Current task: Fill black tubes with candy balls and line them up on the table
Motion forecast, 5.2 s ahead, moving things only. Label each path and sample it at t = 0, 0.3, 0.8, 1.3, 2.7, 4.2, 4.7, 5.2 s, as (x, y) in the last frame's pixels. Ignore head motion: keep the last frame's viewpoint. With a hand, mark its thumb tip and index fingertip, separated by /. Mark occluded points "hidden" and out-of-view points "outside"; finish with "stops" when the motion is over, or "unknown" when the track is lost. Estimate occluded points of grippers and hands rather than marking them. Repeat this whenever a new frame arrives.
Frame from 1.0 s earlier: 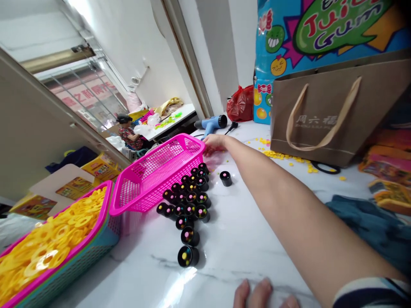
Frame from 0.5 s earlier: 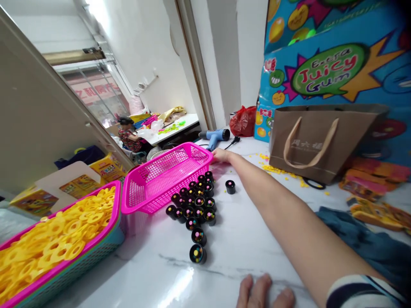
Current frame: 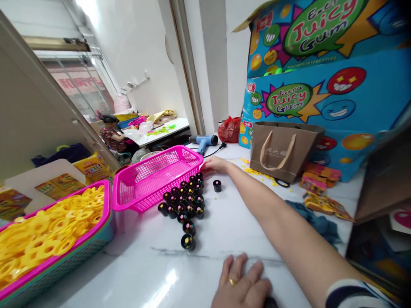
black tube with pink candy: (217, 186) (217, 186) (218, 185) (232, 257) (225, 262) hidden hidden hidden
black tube with yellow candy: (270, 303) (261, 298) outside (248, 281) (242, 281) hidden hidden hidden
left hand: outside/(275, 287) outside/(272, 277) outside/(276, 293) (250, 293)/(253, 262) (250, 297)/(248, 262) unknown
right hand: (202, 165)/(202, 165) (215, 162)/(213, 162) (220, 188)/(215, 180) (236, 236)/(216, 224) (213, 199)/(204, 197) (224, 212)/(217, 209) (242, 253)/(228, 229) unknown

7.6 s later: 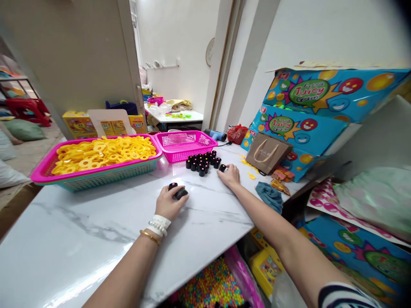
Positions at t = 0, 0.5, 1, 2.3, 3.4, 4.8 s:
black tube with pink candy: (173, 187) (173, 188) (174, 188) (175, 189) (176, 189) (191, 190)
black tube with yellow candy: (181, 194) (181, 195) (182, 196) (183, 197) (183, 196) (195, 200)
black candy-filled tube: hidden hidden hidden (214, 164) (216, 166) (218, 214)
left hand: (186, 195)/(184, 188) (186, 196)/(184, 188) (187, 197)/(185, 189) (187, 198)/(186, 190) (188, 198)/(187, 190) (201, 205)/(203, 195)
right hand: (219, 171)/(226, 166) (213, 172)/(213, 168) (202, 178)/(200, 175) (215, 168)/(210, 159) (214, 170)/(214, 164) (221, 220)/(210, 224)

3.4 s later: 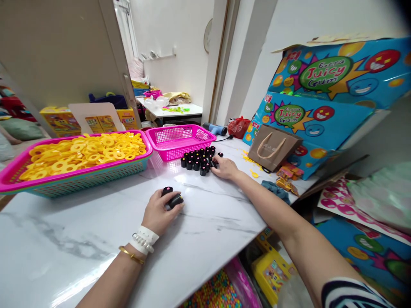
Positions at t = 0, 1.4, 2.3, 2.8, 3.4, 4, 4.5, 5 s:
black tube with pink candy: (167, 192) (184, 194) (172, 189) (229, 257) hidden hidden hidden hidden
black tube with yellow candy: (175, 201) (188, 206) (180, 196) (217, 286) hidden hidden hidden hidden
black candy-filled tube: (215, 163) (215, 225) (206, 213) (237, 307) hidden hidden hidden hidden
left hand: (181, 203)/(180, 193) (195, 212)/(198, 200) (186, 201)/(185, 190) outside/(244, 302) (236, 247)/(233, 244) (214, 179)/(210, 185) stops
right hand: (213, 168)/(213, 162) (218, 232)/(205, 236) (204, 229)/(200, 213) outside (243, 192)/(240, 182) (218, 160)/(224, 149) (214, 159)/(215, 156) (214, 161)/(208, 157)

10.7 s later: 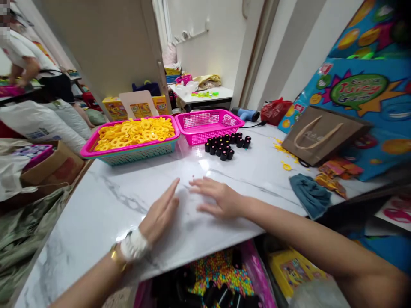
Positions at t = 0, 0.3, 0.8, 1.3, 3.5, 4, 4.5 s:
left hand: (179, 201)/(179, 184) (191, 231)/(199, 209) (206, 189)/(208, 188) (207, 198)/(210, 194) (221, 146)/(214, 144) unknown
right hand: (196, 212)/(188, 194) (206, 226)/(199, 205) (243, 149)/(247, 149) (245, 149)/(248, 149) (229, 158)/(250, 143) (225, 159)/(244, 146) (230, 158)/(237, 148)

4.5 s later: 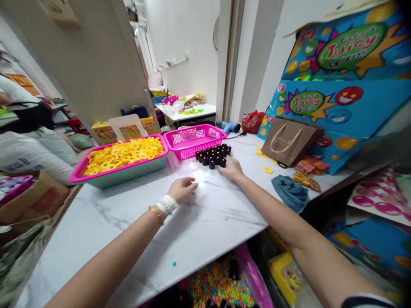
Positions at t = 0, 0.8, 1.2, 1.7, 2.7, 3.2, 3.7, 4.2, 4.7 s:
pink basket of candy balls and tubes: (215, 282) (215, 282) (215, 282) (215, 282) (215, 282) outside (199, 299) outside outside
left hand: (200, 187)/(197, 184) (227, 164)/(226, 166) (230, 163)/(227, 163) (231, 160)/(225, 158) (197, 307)/(187, 260) outside outside outside (208, 284)/(209, 270)
right hand: (218, 167)/(224, 158) (230, 163)/(229, 163) (236, 157)/(234, 158) (239, 160)/(235, 154) (236, 160)/(238, 157) unknown

